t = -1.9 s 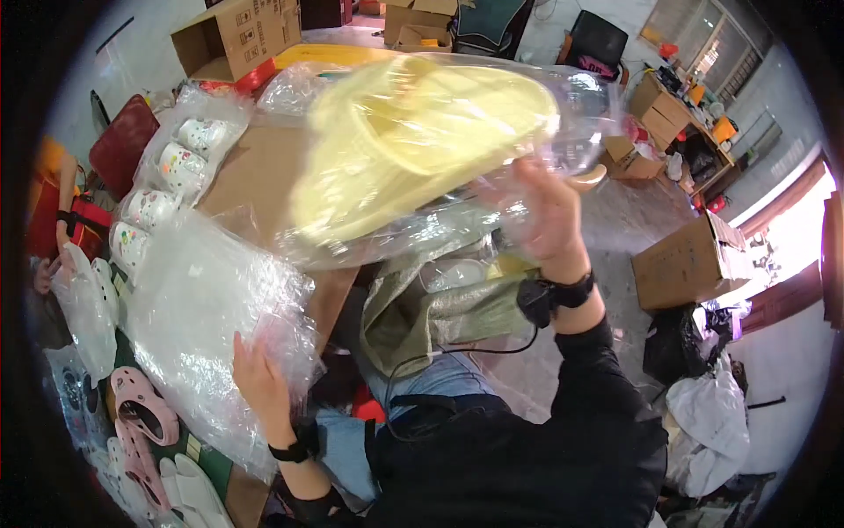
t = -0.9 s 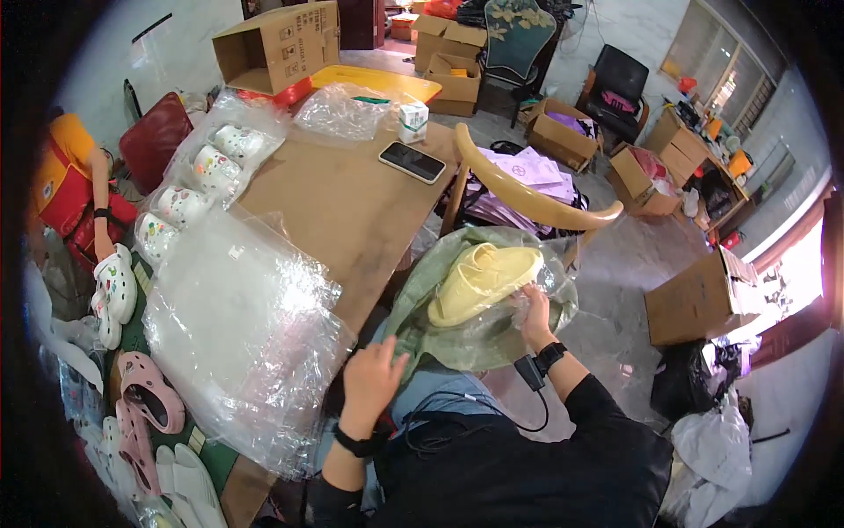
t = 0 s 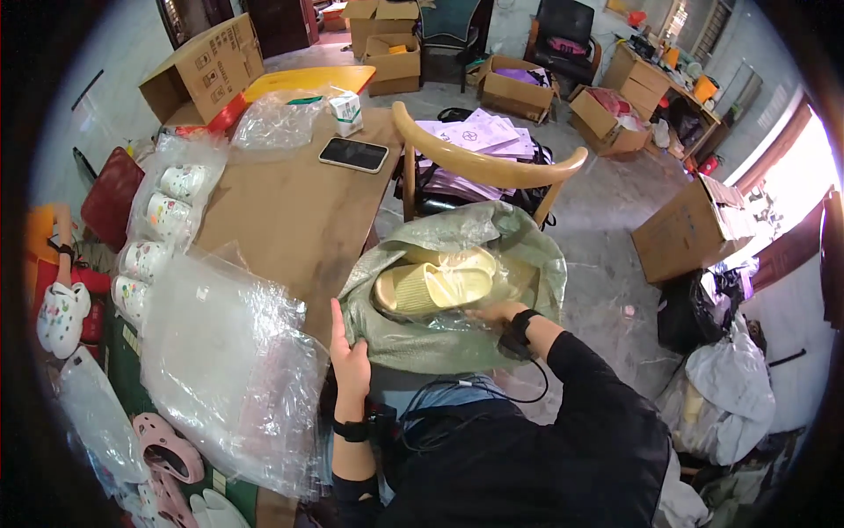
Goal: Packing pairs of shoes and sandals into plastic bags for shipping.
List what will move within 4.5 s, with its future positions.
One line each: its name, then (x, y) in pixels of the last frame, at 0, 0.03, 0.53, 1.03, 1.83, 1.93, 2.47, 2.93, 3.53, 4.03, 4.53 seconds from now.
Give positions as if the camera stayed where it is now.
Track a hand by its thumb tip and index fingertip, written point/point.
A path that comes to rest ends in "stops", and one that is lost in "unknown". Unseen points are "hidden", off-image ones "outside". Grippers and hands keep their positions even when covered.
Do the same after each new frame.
bagged pair of yellow slides: (435, 284) (434, 284) (450, 278) (434, 283) (426, 278) (425, 279) (424, 298) stops
green woven sack: (455, 293) (454, 295) (468, 280) (449, 292) (448, 279) (450, 279) (443, 284) (439, 295) (420, 306) stops
left hand: (363, 345)/(339, 297) (362, 345)/(336, 297) (363, 331)/(358, 286) (367, 333)/(349, 297) (373, 319)/(353, 278) (377, 310)/(355, 267) (396, 311)/(370, 269) (401, 332)/(391, 289) (396, 402)/(365, 363) (291, 436)/(288, 421) outside
right hand: (467, 316)/(481, 313) (470, 318)/(486, 315) (542, 266)/(542, 260) (487, 261)/(490, 257) (436, 275)/(459, 246) (432, 291)/(454, 257) (436, 286)/(450, 268) (382, 416)/(370, 415) (264, 427)/(246, 429) (320, 424)/(298, 407) (319, 452)/(296, 438)

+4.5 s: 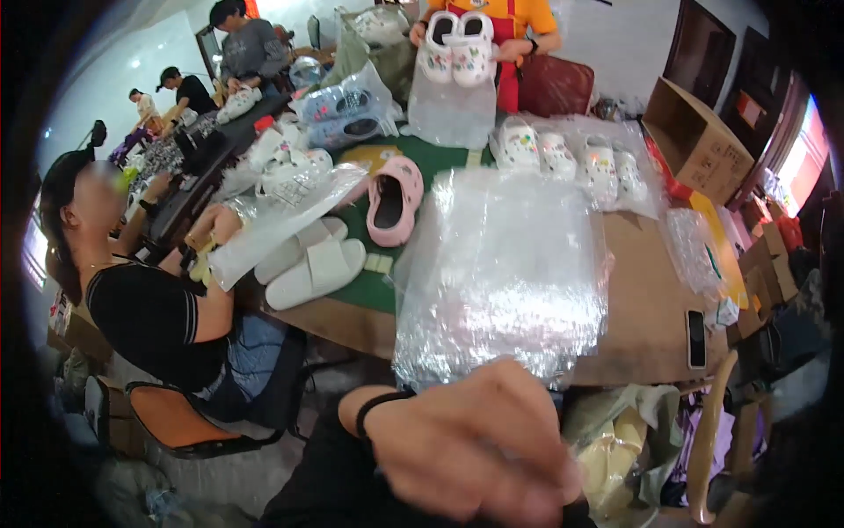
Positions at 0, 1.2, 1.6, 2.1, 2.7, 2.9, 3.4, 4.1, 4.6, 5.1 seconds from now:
frosted plastic bag with printed label: (283, 222) (273, 265) (292, 247) (501, 224) (547, 246) (555, 244) (495, 211) (440, 137) stops
left hand: (505, 496)/(544, 488) (345, 281)/(322, 250) (328, 247)/(325, 234) (456, 278)/(489, 267) (478, 305)/(486, 284) (478, 320)/(492, 300) (486, 342)/(490, 318) (481, 346)/(489, 321) (454, 314)/(457, 284) (481, 297)/(487, 277)
right hand: (502, 410)/(492, 377) (475, 370)/(487, 339) (459, 332)/(474, 305) (479, 333)/(483, 310) (525, 314)/(528, 296) (579, 290)/(551, 291) (529, 216)/(521, 221) (463, 208)/(463, 203) (506, 320)/(502, 277) (520, 309)/(517, 287)

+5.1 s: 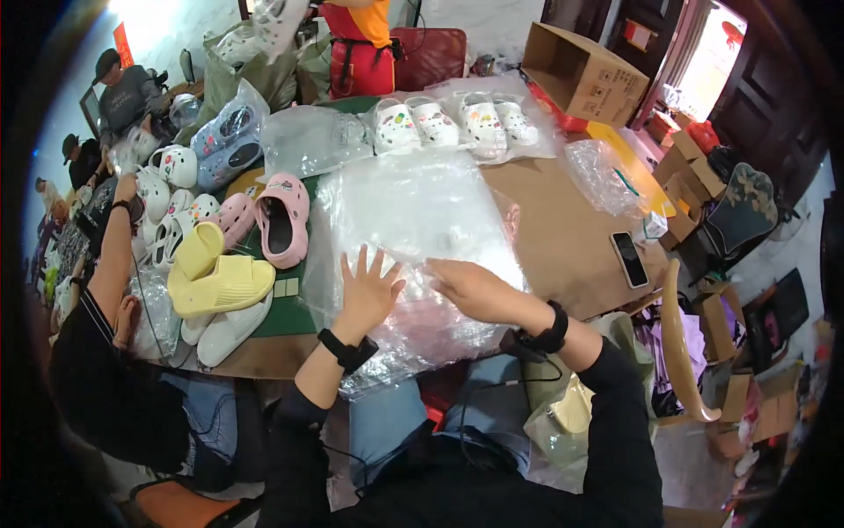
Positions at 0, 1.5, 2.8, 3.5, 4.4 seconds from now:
stack of clear plastic bags: (415, 264) (410, 269) (397, 291) (463, 262) (450, 262)
left hand: (399, 285)/(399, 263) (363, 272)/(336, 262) (337, 310)/(332, 296) (406, 262)/(403, 247) (244, 277)/(223, 278)
right hand: (436, 286)/(427, 266) (477, 232)/(484, 222) (451, 270)/(450, 276) (523, 241)/(549, 223) (450, 339)/(444, 301)

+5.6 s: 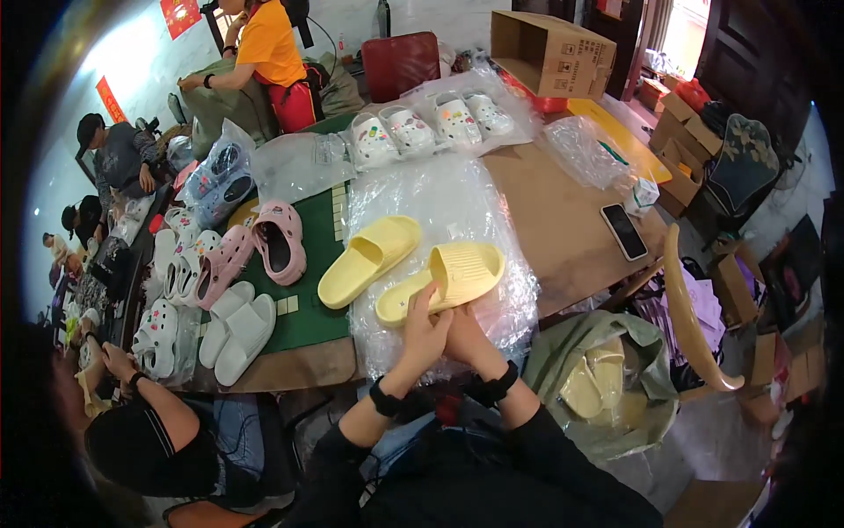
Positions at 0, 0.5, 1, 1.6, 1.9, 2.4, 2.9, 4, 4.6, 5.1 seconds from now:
pair of yellow slides: (409, 271) (397, 278) (381, 273) (384, 290) (400, 269) (421, 280) (427, 268) (430, 303) (390, 371) (428, 367)
left hand: (442, 309)/(432, 283) (415, 368)/(414, 348) (403, 342)/(395, 329) (423, 358)/(415, 336) (421, 354)/(422, 331) (428, 351)/(429, 329) (427, 350)/(431, 327) (436, 341)/(437, 318) (397, 305)/(398, 299) (397, 306)/(402, 295)
right hand: (430, 333)/(427, 311) (444, 306)/(453, 298) (443, 263)/(434, 235) (402, 279)/(402, 274) (429, 261)/(422, 250) (459, 297)/(456, 275) (428, 287)/(423, 261) (484, 339)/(483, 294) (488, 413)/(455, 370) (492, 415)/(468, 376)

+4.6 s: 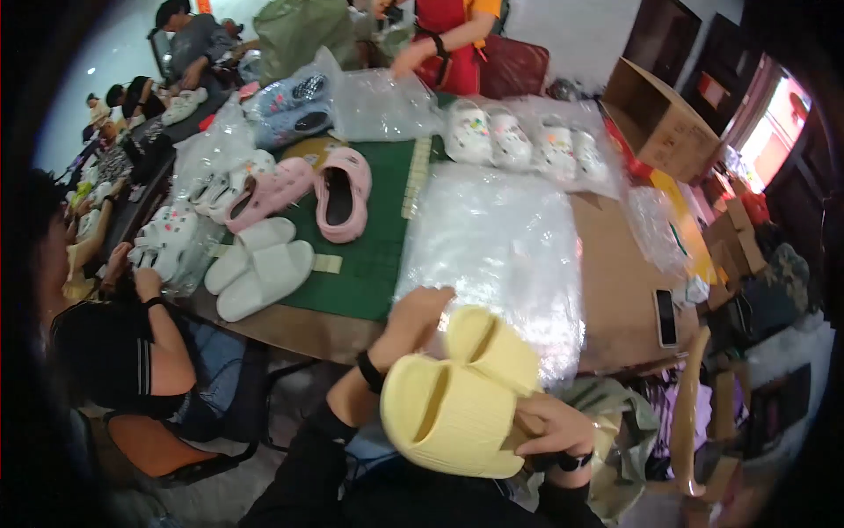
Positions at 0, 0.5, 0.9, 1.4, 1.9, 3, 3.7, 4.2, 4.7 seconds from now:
pair of yellow slides: (464, 393) (499, 398) (487, 402) (537, 360) (533, 336) (514, 272) (502, 262) stops
clear plastic bag: hidden (498, 274) (498, 275) (507, 284) (520, 290) (498, 286) (489, 290) (488, 287) (488, 283)
left hand: (448, 308)/(450, 301) (453, 311)/(461, 301) (455, 314)/(464, 305) (473, 327)/(490, 309) (499, 364)/(523, 354) (441, 339)/(431, 309) (442, 342)/(441, 352) (441, 345)/(447, 354) (435, 351)/(444, 343)
right hand: (514, 451)/(496, 398) (512, 452)/(504, 407) (508, 453)/(493, 413) (510, 395)/(525, 365) (497, 370)/(513, 339) (493, 331)/(509, 303) (487, 342)/(494, 340) (461, 344)/(469, 326) (488, 339)/(494, 328)

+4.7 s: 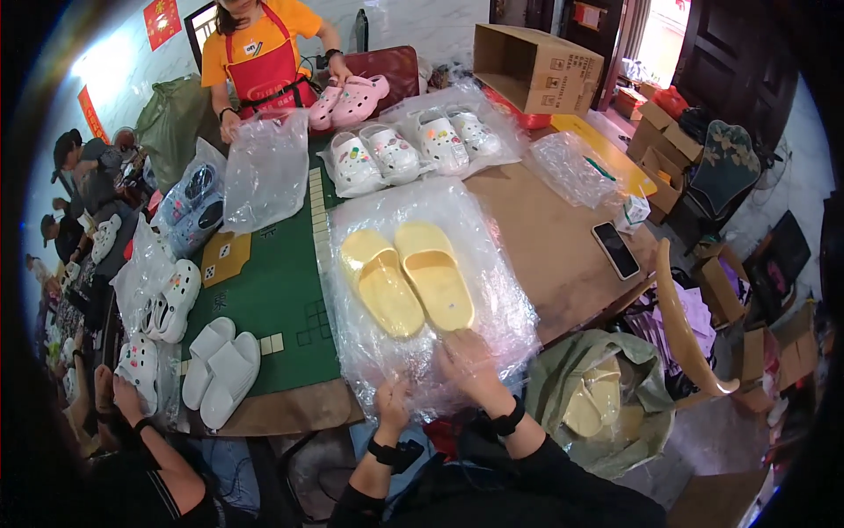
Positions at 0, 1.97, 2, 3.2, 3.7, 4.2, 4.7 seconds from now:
pair of yellow slides: (409, 277) (492, 242) (499, 238) (550, 234) stops
clear plastic bag: (419, 301) (517, 270) (522, 267) (563, 254) stops
pair of pale gray slides: (220, 371) (220, 371) (220, 371) (220, 371) (220, 371) (226, 367) (255, 319)
left hand: (403, 382)/(408, 370) (438, 399)/(429, 371) (437, 397)/(428, 368) (433, 381)/(427, 347) (368, 357)/(353, 330) (229, 353)/(199, 357) (260, 322)/(242, 317)
right hand: (441, 353)/(442, 340) (516, 301)/(527, 264) (522, 295)/(533, 257) (450, 349)/(446, 325) (423, 370)/(420, 345) stops

